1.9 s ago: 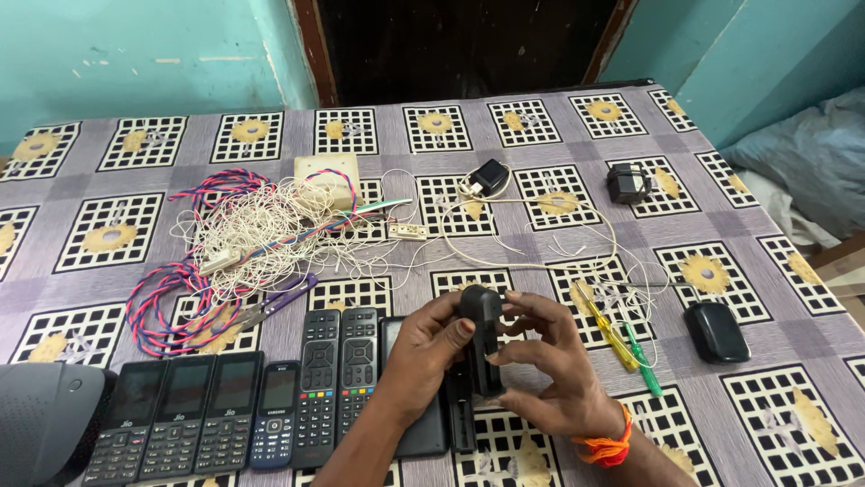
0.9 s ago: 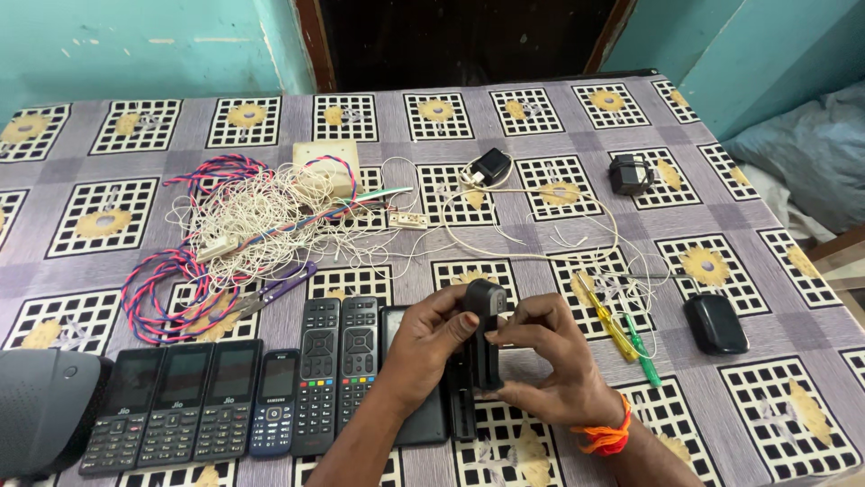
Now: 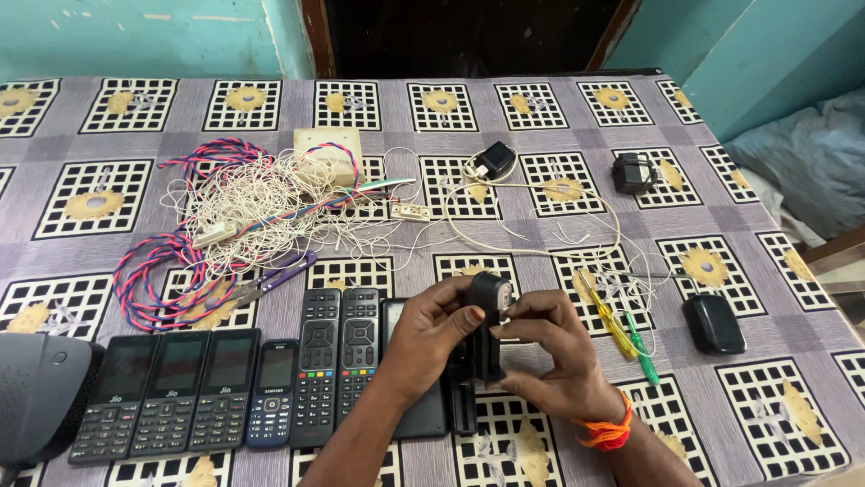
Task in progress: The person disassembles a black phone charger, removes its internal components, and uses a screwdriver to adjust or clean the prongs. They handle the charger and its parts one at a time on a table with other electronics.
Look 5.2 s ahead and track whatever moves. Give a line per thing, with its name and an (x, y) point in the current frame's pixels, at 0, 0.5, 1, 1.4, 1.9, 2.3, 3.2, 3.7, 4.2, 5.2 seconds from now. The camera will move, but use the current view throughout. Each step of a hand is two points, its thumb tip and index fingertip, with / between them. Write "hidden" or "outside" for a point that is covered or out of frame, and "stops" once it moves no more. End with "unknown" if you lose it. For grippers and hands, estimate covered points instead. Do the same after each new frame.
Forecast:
black single-slot battery charger: (488, 326) (489, 327) (494, 331) (510, 332) (502, 387) (498, 384) (488, 369) stops
left hand: (481, 312)/(487, 284) (481, 312)/(487, 286) (485, 312)/(505, 298) (496, 313)/(502, 293) outside/(457, 455) outside/(458, 444) (459, 477)/(458, 430) (458, 473)/(461, 427) (458, 469)/(468, 423) (458, 467)/(472, 421)
right hand: (497, 383)/(501, 341) (496, 383)/(502, 347) (490, 395)/(519, 290) (514, 392)/(525, 287) (513, 450)/(507, 341) (519, 443)/(508, 335) (504, 427)/(499, 323) stops

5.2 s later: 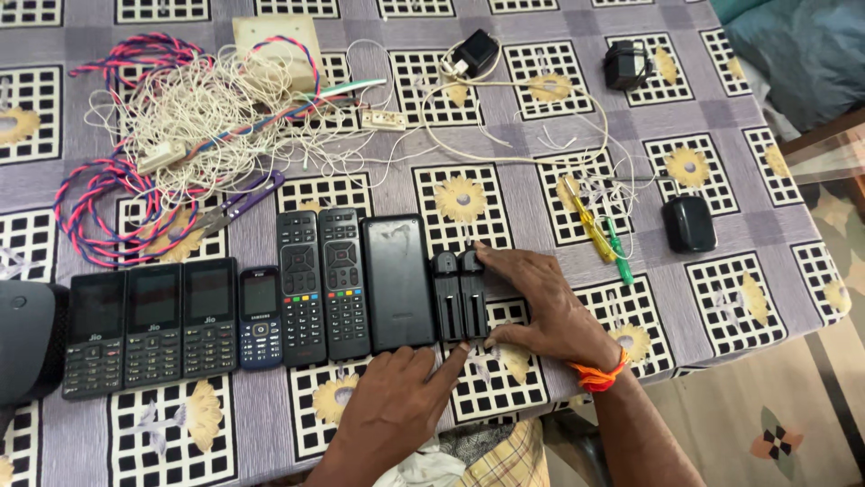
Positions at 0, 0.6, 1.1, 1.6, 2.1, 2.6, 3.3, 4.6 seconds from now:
glossy black rounded case: (688, 223) (688, 223) (688, 223) (688, 223) (688, 223) (688, 223) (688, 223) (637, 231)
left hand: (448, 384)/(461, 344) (445, 389)/(458, 349) (449, 386)/(457, 345) (449, 388)/(456, 350) (451, 390)/(457, 350) (451, 389)/(456, 350) (436, 388)/(448, 356) (435, 376)/(441, 365)
right hand: (485, 347)/(485, 252) (484, 349)/(488, 245) (488, 342)/(491, 243) (488, 341)/(491, 244) (487, 341)/(489, 246) (488, 346)/(488, 248) (610, 242)/(637, 199) (635, 247)/(660, 212)

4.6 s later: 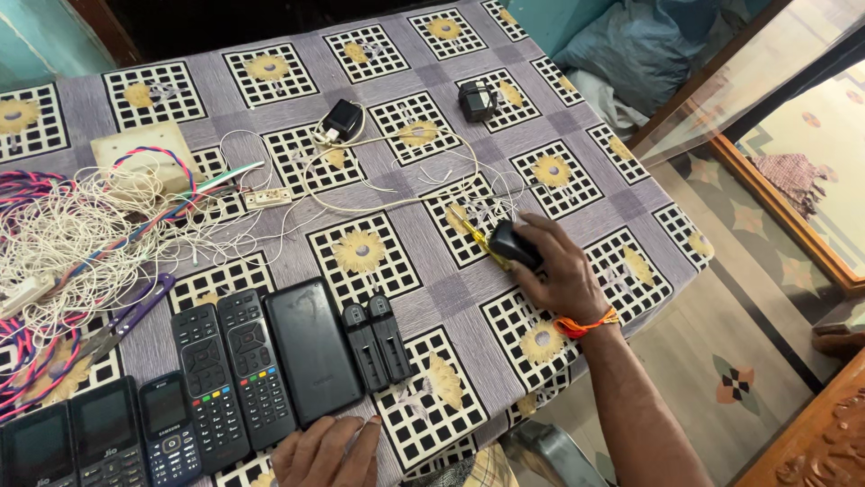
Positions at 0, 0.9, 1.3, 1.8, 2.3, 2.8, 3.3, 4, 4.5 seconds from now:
glossy black rounded case: (515, 246) (500, 276) stops
black charger wrapped in black cord: (476, 100) (471, 103) (469, 110) (437, 259) (437, 289) (455, 241) (415, 252) (354, 238) (346, 251)
left hand: (374, 444)/(375, 430) (378, 453)/(374, 440) (378, 454)/(375, 442) (376, 455)/(376, 442) outside (499, 444)/(520, 423) (370, 273)/(365, 236) (330, 269)/(322, 227) (325, 283)/(315, 243)
right hand: (509, 262)/(518, 228) (464, 124)/(465, 95) (461, 120)/(452, 97) (458, 289)/(427, 259) (451, 330)/(438, 305) (469, 283)/(460, 262) (423, 291)/(421, 231) (362, 272)/(363, 187) (366, 275)/(361, 217)

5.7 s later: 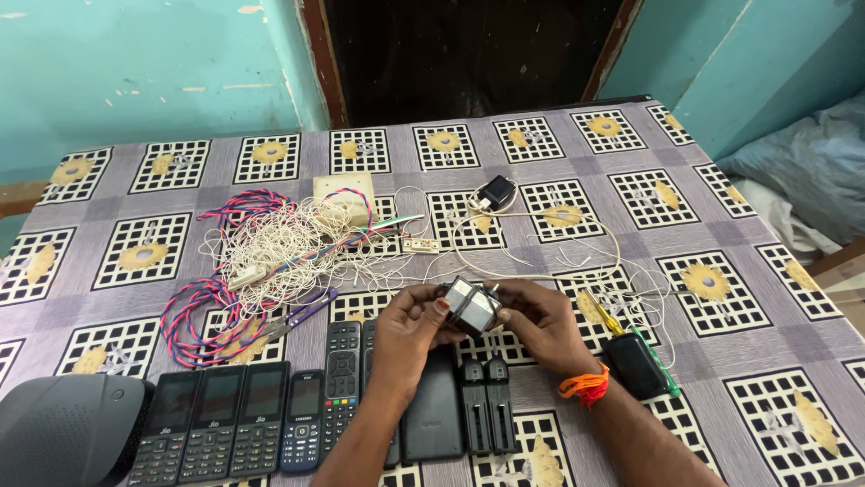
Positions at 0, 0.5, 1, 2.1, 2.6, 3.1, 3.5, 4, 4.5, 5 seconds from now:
black charger wrapped in black cord: (469, 304) (459, 300) (411, 283) hidden (440, 302) (437, 301) (434, 300) (440, 292) (449, 296) (446, 296)
purple-handled wire cutter: (296, 317) (296, 317) (296, 317) (296, 317) (356, 277) (426, 231) (492, 187) (512, 275) (491, 295) (487, 321)
left hand: (441, 300)/(444, 291) (447, 313)/(442, 276) (401, 291)/(394, 256) (480, 339)/(472, 298) (454, 335)/(446, 293) (460, 340)/(452, 289) (433, 316)/(429, 276) (439, 311)/(433, 267) (446, 321)/(446, 282) (445, 322)/(441, 291)
right hand: (500, 313)/(492, 286) (493, 316)/(491, 283) (623, 260)/(623, 256) (319, 343)/(309, 330) (286, 322)/(280, 322) (263, 329)/(261, 326) (498, 198)/(478, 193) (512, 282)/(491, 278) (490, 305)/(488, 283) (500, 312)/(477, 349)

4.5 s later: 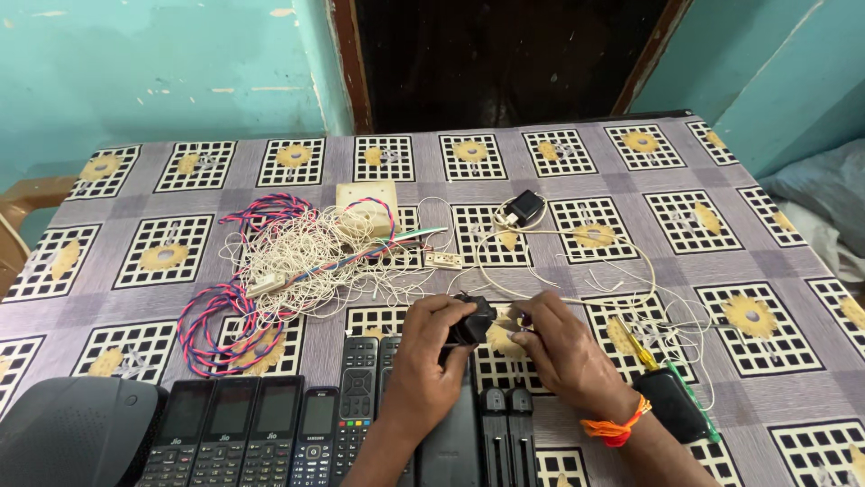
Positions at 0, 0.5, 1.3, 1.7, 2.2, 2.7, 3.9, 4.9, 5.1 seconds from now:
black charger wrapped in black cord: (470, 321) (468, 321) (482, 330) (482, 331) (496, 320) (499, 327) (488, 331) (477, 319) (479, 319)
purple-handled wire cutter: (516, 322) (509, 350) (516, 359) (512, 358) (517, 339) (523, 331) (528, 335) (513, 338) (514, 337)
left hand: (466, 347)/(468, 306) (465, 348)/(463, 316) (479, 355)/(482, 331) (480, 354)/(481, 333) (493, 348)/(493, 325) (491, 328)/(486, 323) (490, 341)/(488, 343) (476, 344)/(466, 287) (476, 343)/(466, 287)
right hand: (515, 333)/(513, 309) (525, 341)/(497, 379) (529, 338)/(506, 380) (523, 344)/(510, 388) (528, 335)/(523, 372) (535, 334)/(519, 348) (511, 350)/(507, 315) (534, 336)/(523, 375) (529, 335)/(533, 373)

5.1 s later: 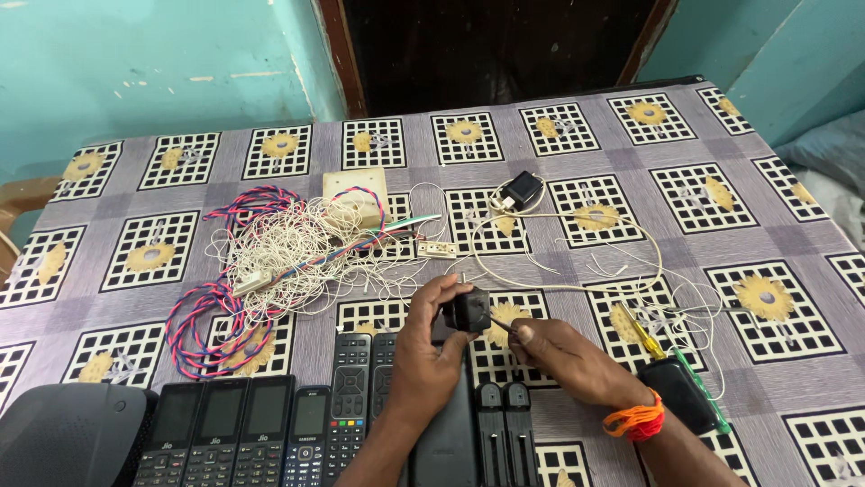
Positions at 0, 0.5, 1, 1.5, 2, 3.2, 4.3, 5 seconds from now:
black charger wrapped in black cord: (468, 311) (480, 319) (478, 320) (482, 322) (487, 328) (487, 319) stops
purple-handled wire cutter: (507, 327) (508, 329) (505, 330) (505, 332) (527, 348) (509, 339) (509, 333) (511, 332)
left hand: (466, 336)/(452, 278) (481, 341)/(462, 277) (478, 345)/(454, 273) (487, 347)/(453, 273) (497, 350)/(465, 278) (479, 346)/(475, 293) (480, 343)/(471, 292) (481, 345)/(465, 286)
right hand: (522, 326)/(528, 364) (520, 327)/(522, 371) (518, 327)/(525, 371) (512, 329)/(523, 352) (527, 319)/(530, 374) (513, 351)/(523, 345) (525, 331)/(515, 370) (526, 324)/(513, 366)

